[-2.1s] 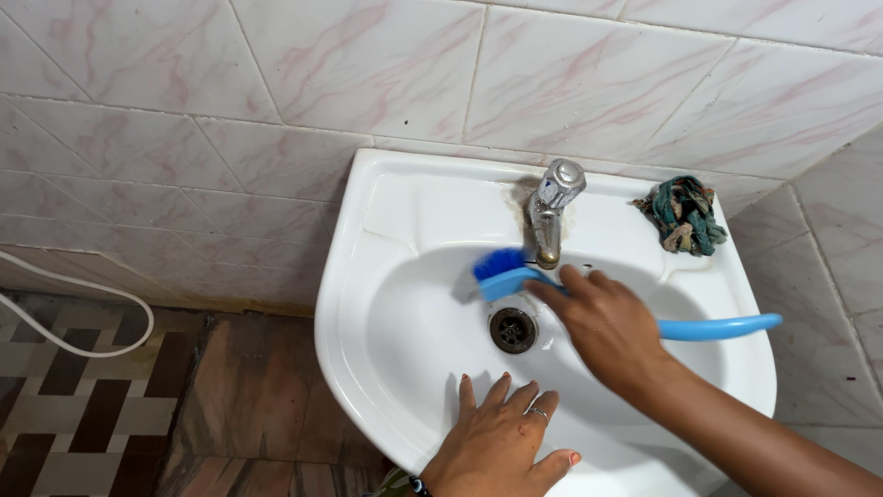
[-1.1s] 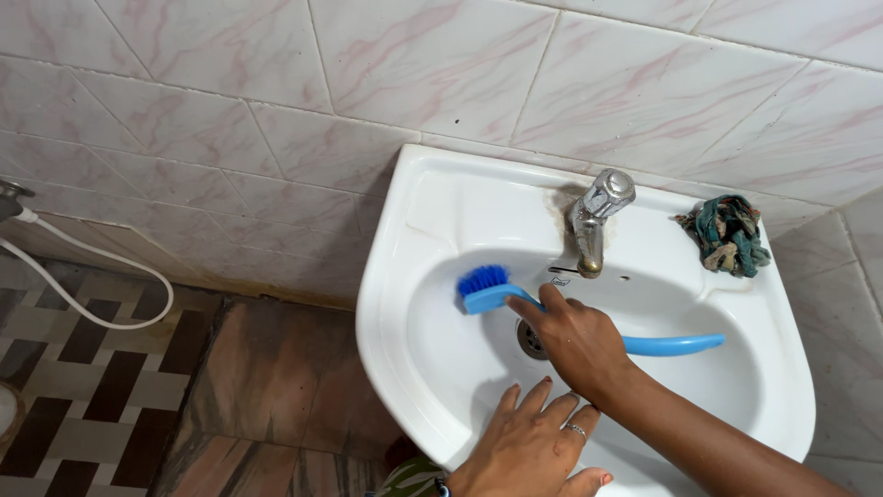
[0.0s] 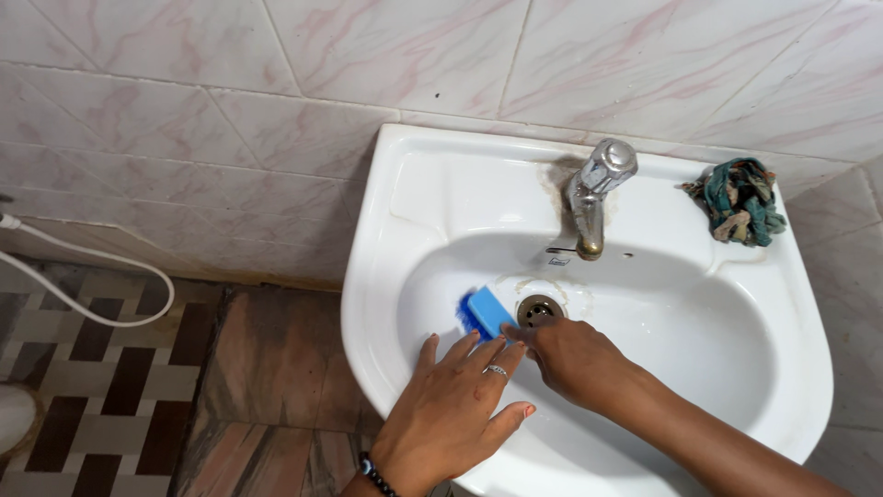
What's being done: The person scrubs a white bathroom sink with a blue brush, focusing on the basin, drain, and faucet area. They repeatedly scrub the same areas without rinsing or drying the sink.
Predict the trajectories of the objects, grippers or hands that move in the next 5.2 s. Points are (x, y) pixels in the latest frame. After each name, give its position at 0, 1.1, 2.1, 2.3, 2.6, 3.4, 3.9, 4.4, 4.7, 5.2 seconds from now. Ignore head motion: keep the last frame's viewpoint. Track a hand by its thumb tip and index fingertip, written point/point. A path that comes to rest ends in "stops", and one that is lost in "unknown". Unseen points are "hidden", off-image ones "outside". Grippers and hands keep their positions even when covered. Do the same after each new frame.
blue scrub brush: (494, 318) (562, 388) (572, 397) (564, 383) (552, 363) (554, 399) (546, 399) (688, 388) (609, 408) (693, 354)
left hand: (527, 410)/(510, 347) (488, 356)/(486, 323) (472, 353)/(480, 320) (474, 352)/(482, 321) (475, 352)/(483, 324) (487, 348)/(485, 321) (497, 349)/(489, 322) (523, 380)/(508, 336) (546, 400)/(530, 330) (540, 393)/(521, 315)
right hand: (543, 361)/(513, 335) (603, 395)/(563, 383) (627, 401)/(582, 393) (614, 395)/(573, 387) (594, 382)/(554, 375) (608, 410)/(563, 395) (607, 411)/(559, 399) (736, 378)/(709, 389) (682, 392)/(642, 398) (746, 352)/(745, 361)

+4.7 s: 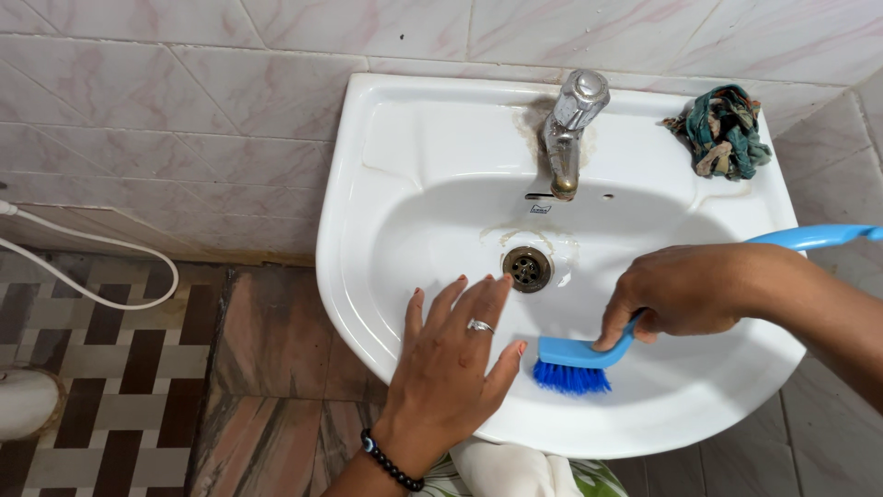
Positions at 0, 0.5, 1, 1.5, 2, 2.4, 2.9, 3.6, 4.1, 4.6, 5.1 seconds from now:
blue scrub brush: (586, 356) (668, 296) (662, 253) (624, 227) (522, 211) (618, 223) (533, 212) (470, 224) (498, 323) (406, 303) (367, 165)
left hand: (518, 351)/(499, 284) (513, 345)/(489, 270) (514, 345)/(489, 271) (515, 347)/(492, 273) (512, 342)/(491, 270) (516, 339)/(495, 274) (512, 338)/(491, 276) (493, 330)/(484, 291) (481, 321)/(475, 284) (349, 286)/(329, 210) (335, 283)/(295, 211)
right hand: (657, 333)/(619, 344) (719, 288)/(720, 297) (702, 270)/(695, 266) (695, 266)/(637, 224) (583, 256)/(543, 210) (682, 264)/(632, 221) (595, 252)/(548, 210) (512, 258)/(480, 226) (517, 327)/(483, 327) (463, 327)/(409, 303) (429, 199)/(382, 175)

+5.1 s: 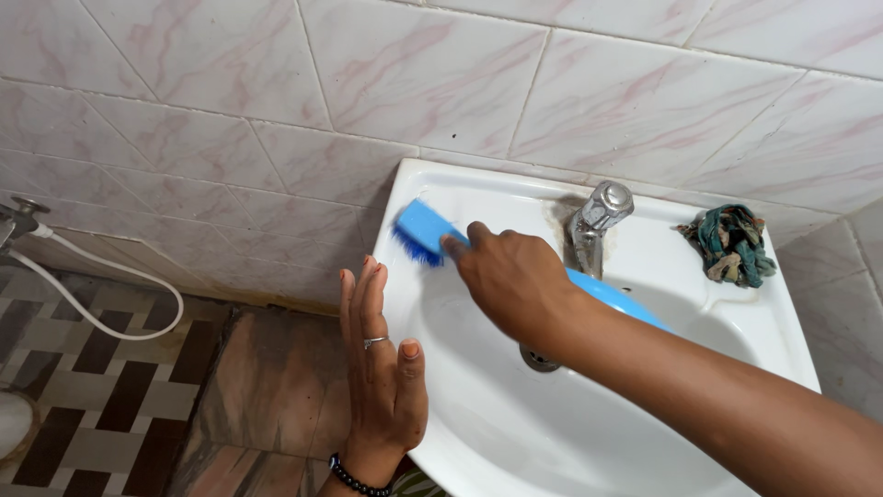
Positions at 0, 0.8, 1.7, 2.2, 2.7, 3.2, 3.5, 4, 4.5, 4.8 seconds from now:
blue scrub brush: (439, 235) (433, 217) (544, 209) (484, 220) (447, 218) (456, 246) (464, 255) (540, 251) (603, 334) (580, 318)
left hand: (411, 346)/(376, 268) (418, 336)/(386, 267) (422, 337)/(393, 273) (423, 336)/(395, 272) (425, 336)/(397, 272) (426, 337)/(398, 274) (428, 337)/(404, 274) stops
right hand: (489, 276)/(449, 246) (487, 247)/(442, 223) (592, 237)/(552, 222) (556, 244)/(494, 229) (490, 238)/(460, 227) (528, 315)/(475, 250) (526, 322)/(481, 260) (588, 328)/(545, 257) (661, 386)/(609, 328) (639, 377)/(591, 318)

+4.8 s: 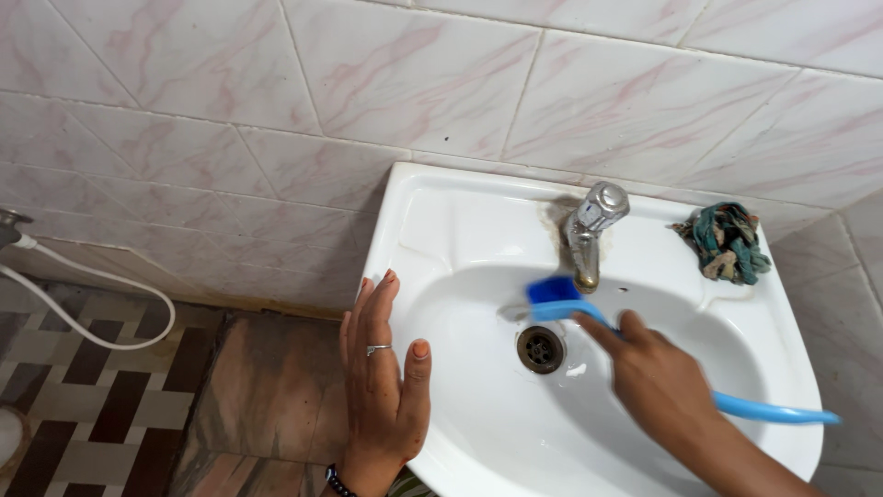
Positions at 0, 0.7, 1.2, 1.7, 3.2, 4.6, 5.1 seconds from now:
blue scrub brush: (570, 308) (638, 306) (645, 240) (701, 240) (670, 418) (579, 392) (505, 395)
left hand: (420, 342)/(393, 283) (419, 343)/(394, 282) (422, 339)/(398, 281) (427, 336)/(408, 279) (458, 335)/(418, 273) (458, 331)/(431, 287) (454, 334)/(419, 285)
right hand: (630, 361)/(580, 307) (692, 356)/(649, 308) (698, 276)/(657, 249) (753, 282)/(703, 254) (750, 482)/(685, 426) (631, 402)/(582, 397) (550, 413)/(502, 396)

